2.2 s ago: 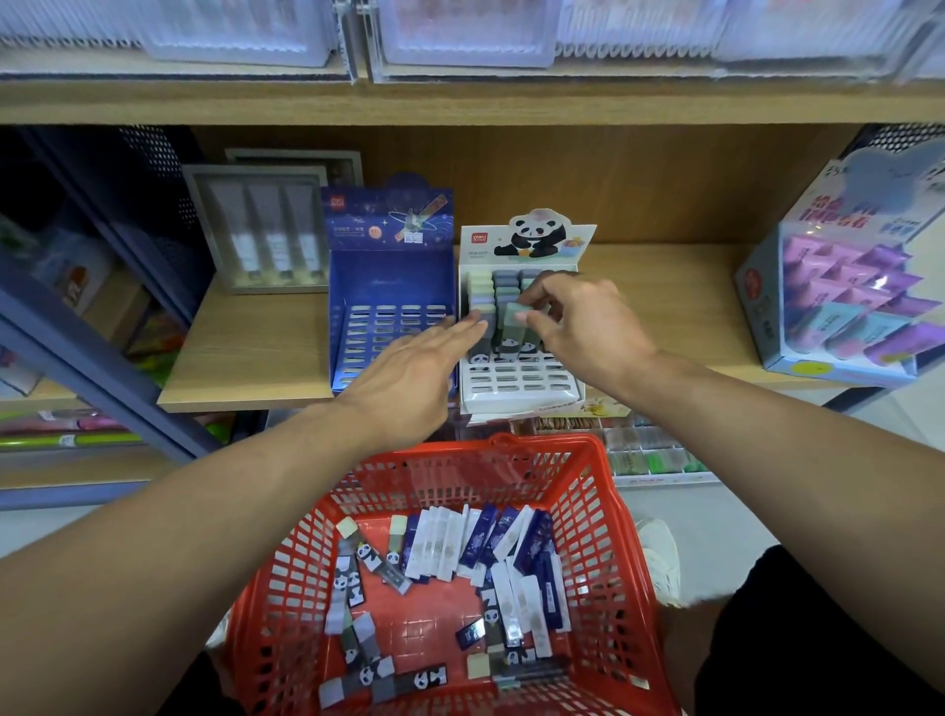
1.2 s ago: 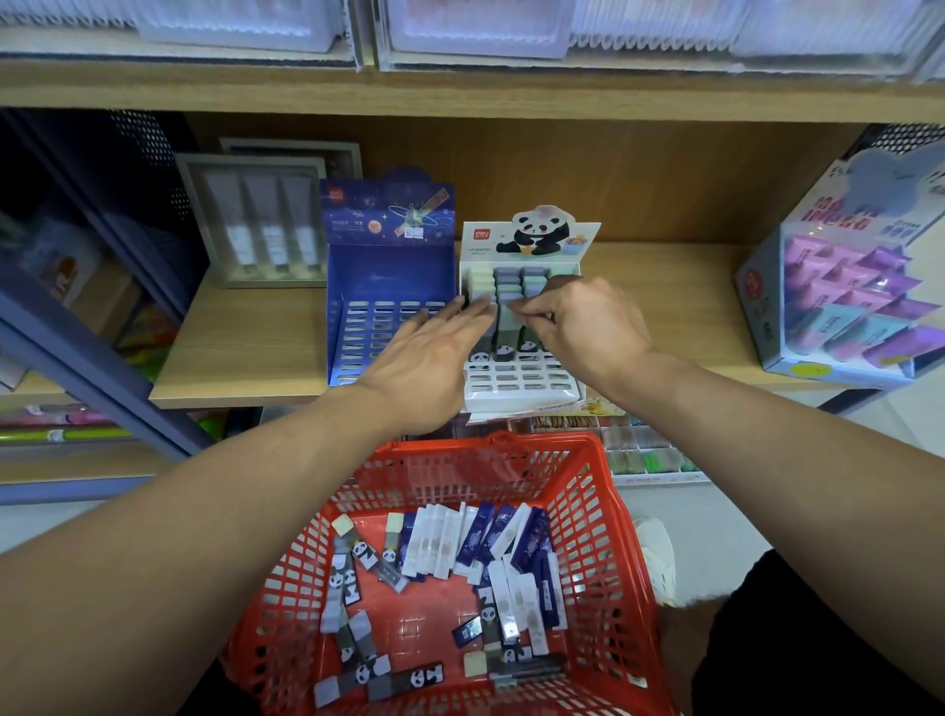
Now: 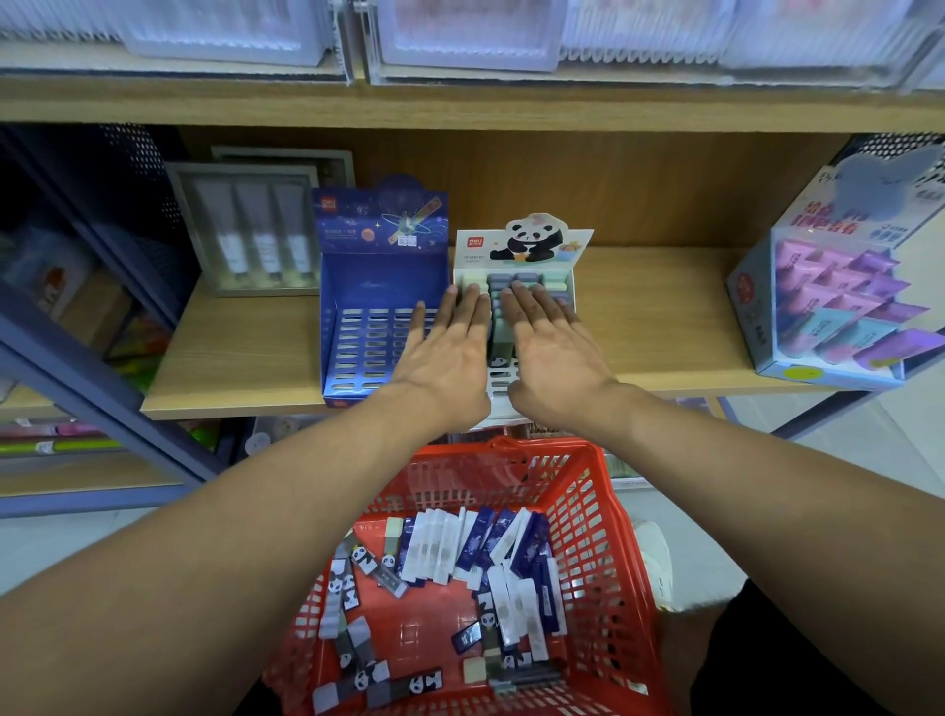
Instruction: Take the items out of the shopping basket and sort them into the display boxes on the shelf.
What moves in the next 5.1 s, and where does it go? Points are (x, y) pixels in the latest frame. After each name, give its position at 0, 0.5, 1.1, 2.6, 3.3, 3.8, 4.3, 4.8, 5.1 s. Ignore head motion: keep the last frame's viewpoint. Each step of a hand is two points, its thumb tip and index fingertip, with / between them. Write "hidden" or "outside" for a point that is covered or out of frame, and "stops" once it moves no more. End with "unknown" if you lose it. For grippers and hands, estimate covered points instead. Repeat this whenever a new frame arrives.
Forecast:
grey-capped panda lead case: (405, 687) (405, 687) (405, 687) (440, 535) (554, 340) (540, 331) (542, 338) (537, 337) (533, 338)
lavender-capped panda lead case: (350, 685) (350, 685) (371, 669) (376, 525) (440, 369) (461, 344) stops
left hand: (476, 384)/(480, 288) (400, 483)/(394, 463) (354, 686)/(356, 654) (389, 527)/(375, 532) (448, 369)/(423, 380) (470, 344)/(458, 346) (474, 339)/(468, 342) stops
right hand: (512, 377)/(507, 286) (460, 421)/(445, 408) (431, 649)/(413, 646) (487, 549)/(400, 502) (547, 323)/(533, 300) (542, 322)/(546, 310) (543, 328)/(552, 320) (548, 322)/(542, 319) (552, 315)/(537, 308)

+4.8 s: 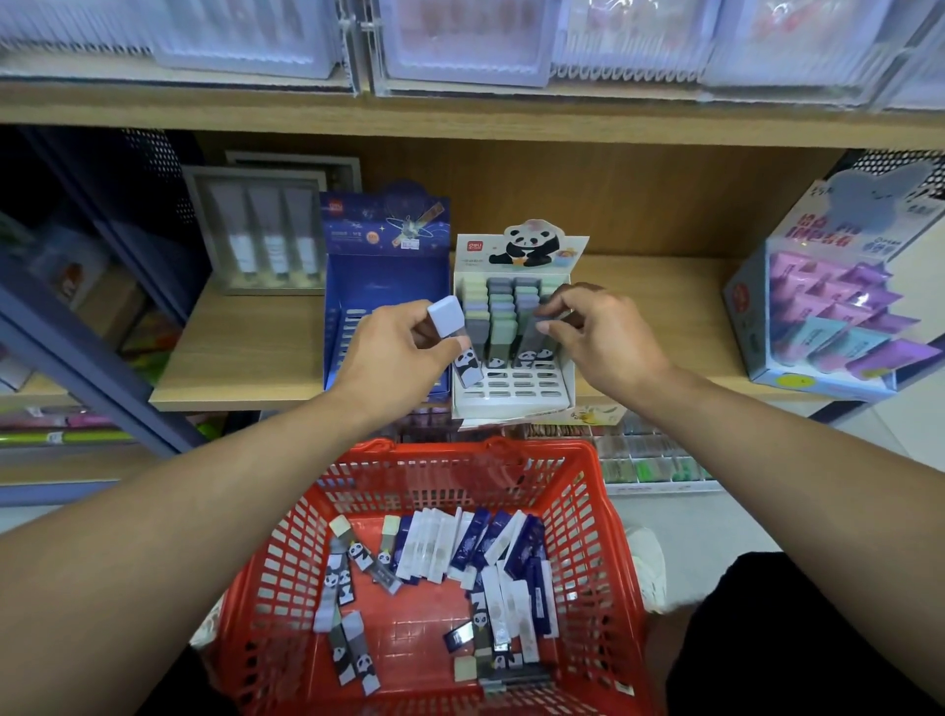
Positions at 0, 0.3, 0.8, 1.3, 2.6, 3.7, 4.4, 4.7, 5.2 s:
lavender-capped panda lead case: (458, 343) (460, 346) (463, 348) (483, 357) (553, 341) (546, 346) (557, 341) stops
lavender-capped panda lead case: (360, 652) (360, 652) (360, 652) (360, 652) (360, 652) (360, 652) (360, 652) (360, 652) (397, 642)
left hand: (464, 335)/(457, 340) (467, 338)/(462, 340) (469, 341)/(465, 344) (495, 361)/(478, 348) (480, 420)/(489, 371) (461, 409)/(471, 379) (371, 634)/(370, 617) (365, 631)/(364, 589) (377, 668)/(373, 625)
right hand: (543, 324)/(538, 322) (547, 318)/(534, 311) (544, 318)/(532, 313) (478, 343)/(470, 304) (567, 326)/(571, 327) (533, 331)/(521, 321) (462, 638)/(447, 632) (454, 614)/(458, 616) (477, 629)/(454, 618)

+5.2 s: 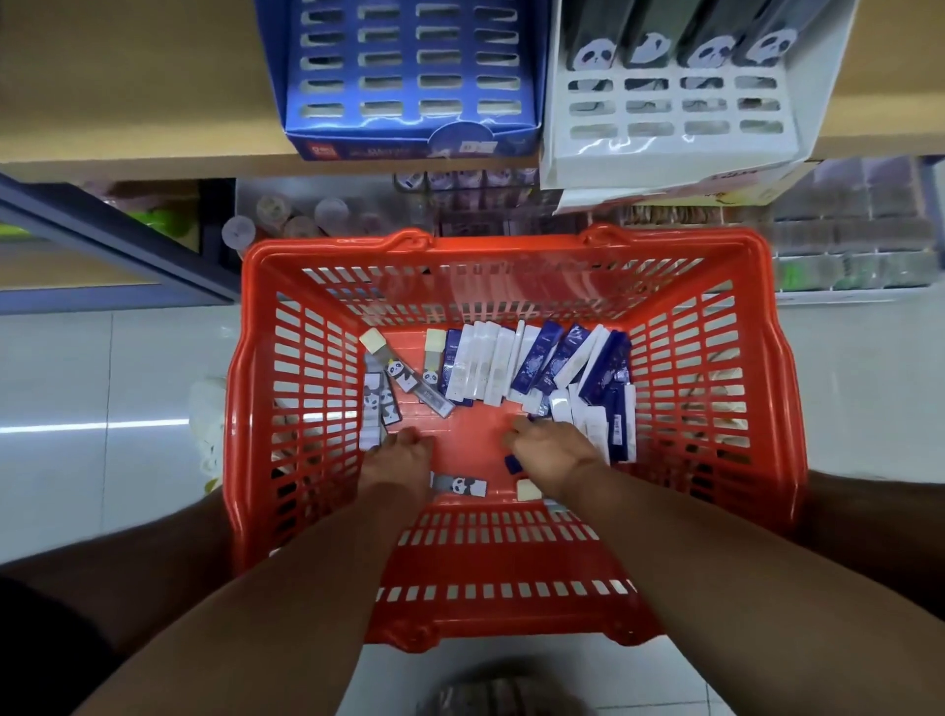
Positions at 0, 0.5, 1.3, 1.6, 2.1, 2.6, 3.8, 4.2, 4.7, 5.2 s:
lavender-capped panda lead case: (455, 484) (457, 495) (518, 433) hidden (670, 9) (583, 5) outside outside outside outside
cream-capped panda lead case: (533, 489) (524, 489) (574, 408) (803, 260) outside outside outside outside stops
left hand: (432, 484)/(423, 442) (420, 481)/(425, 455) (481, 350)/(484, 347) (571, 206)/(576, 184) (613, 24)/(581, 11) outside outside outside (620, 64)/outside (586, 158)/outside
right hand: (543, 456)/(515, 442) (539, 481)/(526, 478) (555, 393)/(552, 369) (792, 196)/(786, 140) outside outside outside outside outside outside

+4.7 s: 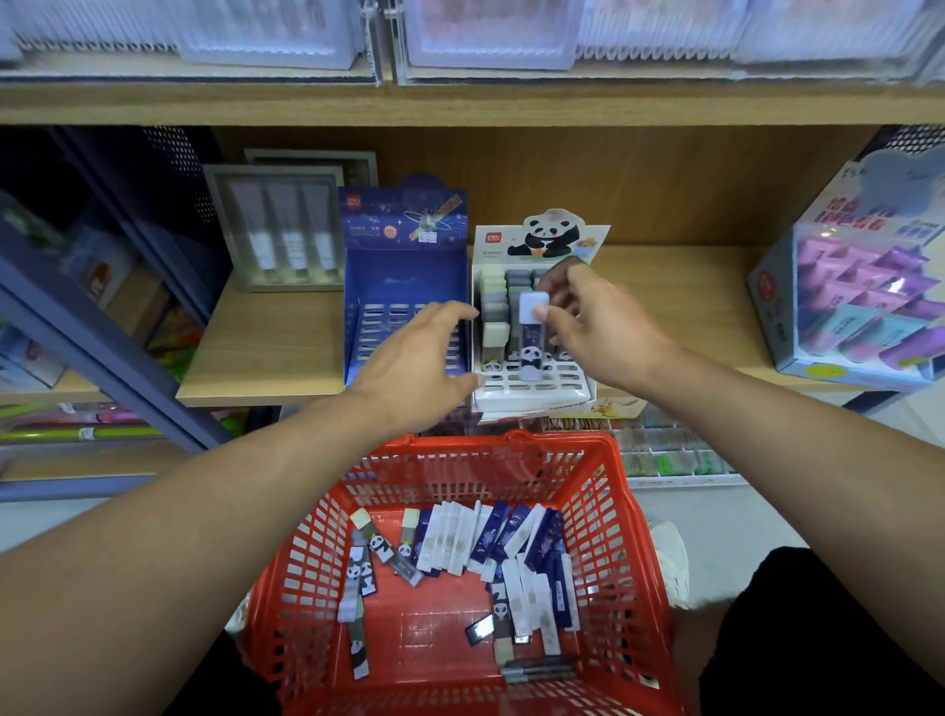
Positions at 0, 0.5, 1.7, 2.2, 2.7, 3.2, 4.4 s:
cream-capped panda lead case: (501, 620) (501, 620) (501, 620) (501, 620) (501, 620) (501, 620) (445, 601)
lavender-capped panda lead case: (351, 585) (351, 585) (351, 585) (351, 585) (351, 585) (351, 585) (359, 557)
left hand: (485, 374)/(477, 307) (480, 403)/(498, 308) (483, 404)/(498, 309) (485, 399)/(497, 302) (429, 435)/(431, 404) (359, 631)/(369, 603) (368, 573)/(353, 570)
right hand: (539, 305)/(541, 297) (534, 318)/(536, 313) (541, 319)/(529, 304) (551, 369)/(529, 288) (500, 460)/(492, 439) (495, 583)/(470, 578) (472, 588)/(455, 582)

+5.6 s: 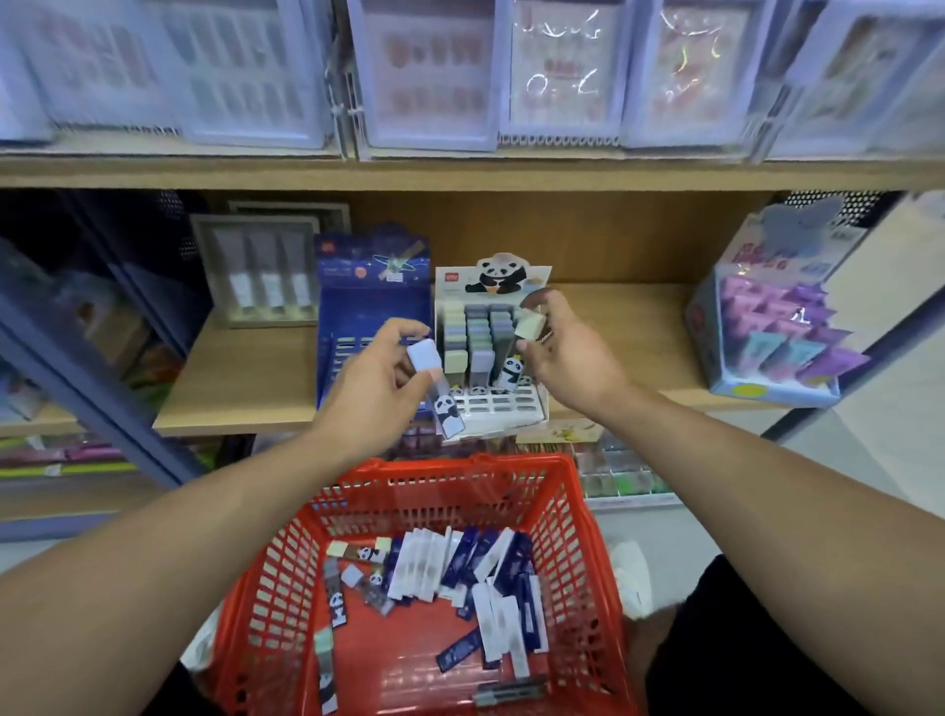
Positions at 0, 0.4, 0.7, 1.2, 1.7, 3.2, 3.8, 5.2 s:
cream-capped panda lead case: (520, 348) (512, 355) (507, 361) (507, 363) stops
lavender-capped panda lead case: (436, 387) (444, 388) (443, 395) (444, 397) (455, 406) (533, 365) stops
left hand: (435, 367)/(429, 332) (446, 369)/(448, 340) (445, 377)/(446, 351) (448, 377)/(450, 351) (460, 387)/(459, 358) (467, 432)/(466, 342) (472, 437)/(468, 341) (380, 652)/(376, 636)
right hand: (522, 338)/(523, 308) (515, 345)/(514, 337) (511, 348)/(507, 347) (515, 345)/(509, 335) (516, 346)/(510, 339) (532, 357)/(544, 357) (541, 344)/(533, 344) (510, 555)/(503, 560)

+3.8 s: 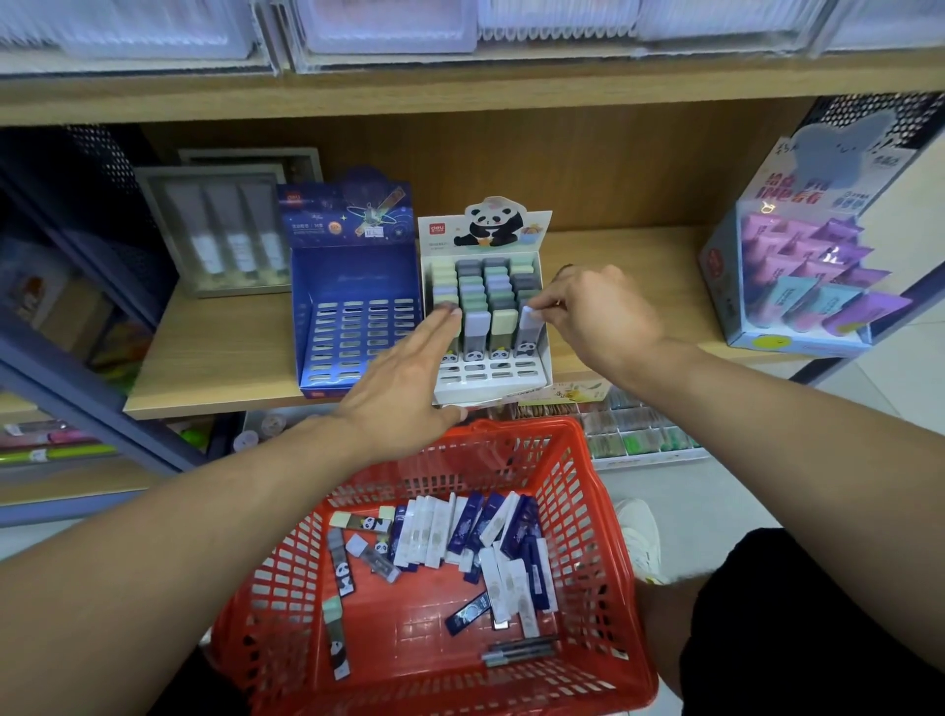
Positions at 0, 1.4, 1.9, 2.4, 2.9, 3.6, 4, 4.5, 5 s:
green-capped panda lead case: (335, 638) (335, 638) (335, 638) (333, 610) (342, 612) (377, 545) (363, 409) (394, 457) (385, 471)
green-capped panda lead case: (518, 650) (518, 650) (491, 634) (468, 621) (450, 610) (431, 539) (502, 404) (489, 387) (463, 370)
left hand: (468, 408)/(459, 303) (387, 623)/(382, 606) (390, 653)/(393, 621) (343, 634)/(317, 621) (355, 615)/(326, 614) (385, 537)/(387, 546) (379, 384)/(385, 397) (404, 445)/(401, 466) (403, 421)/(420, 449)
right hand: (542, 302)/(533, 303) (515, 527)/(507, 531) (495, 636)/(485, 641) (483, 629)/(476, 626) (461, 610)/(442, 610) (418, 508)/(408, 508) (499, 377)/(475, 355) (484, 365)/(475, 351) (464, 351)/(454, 331)

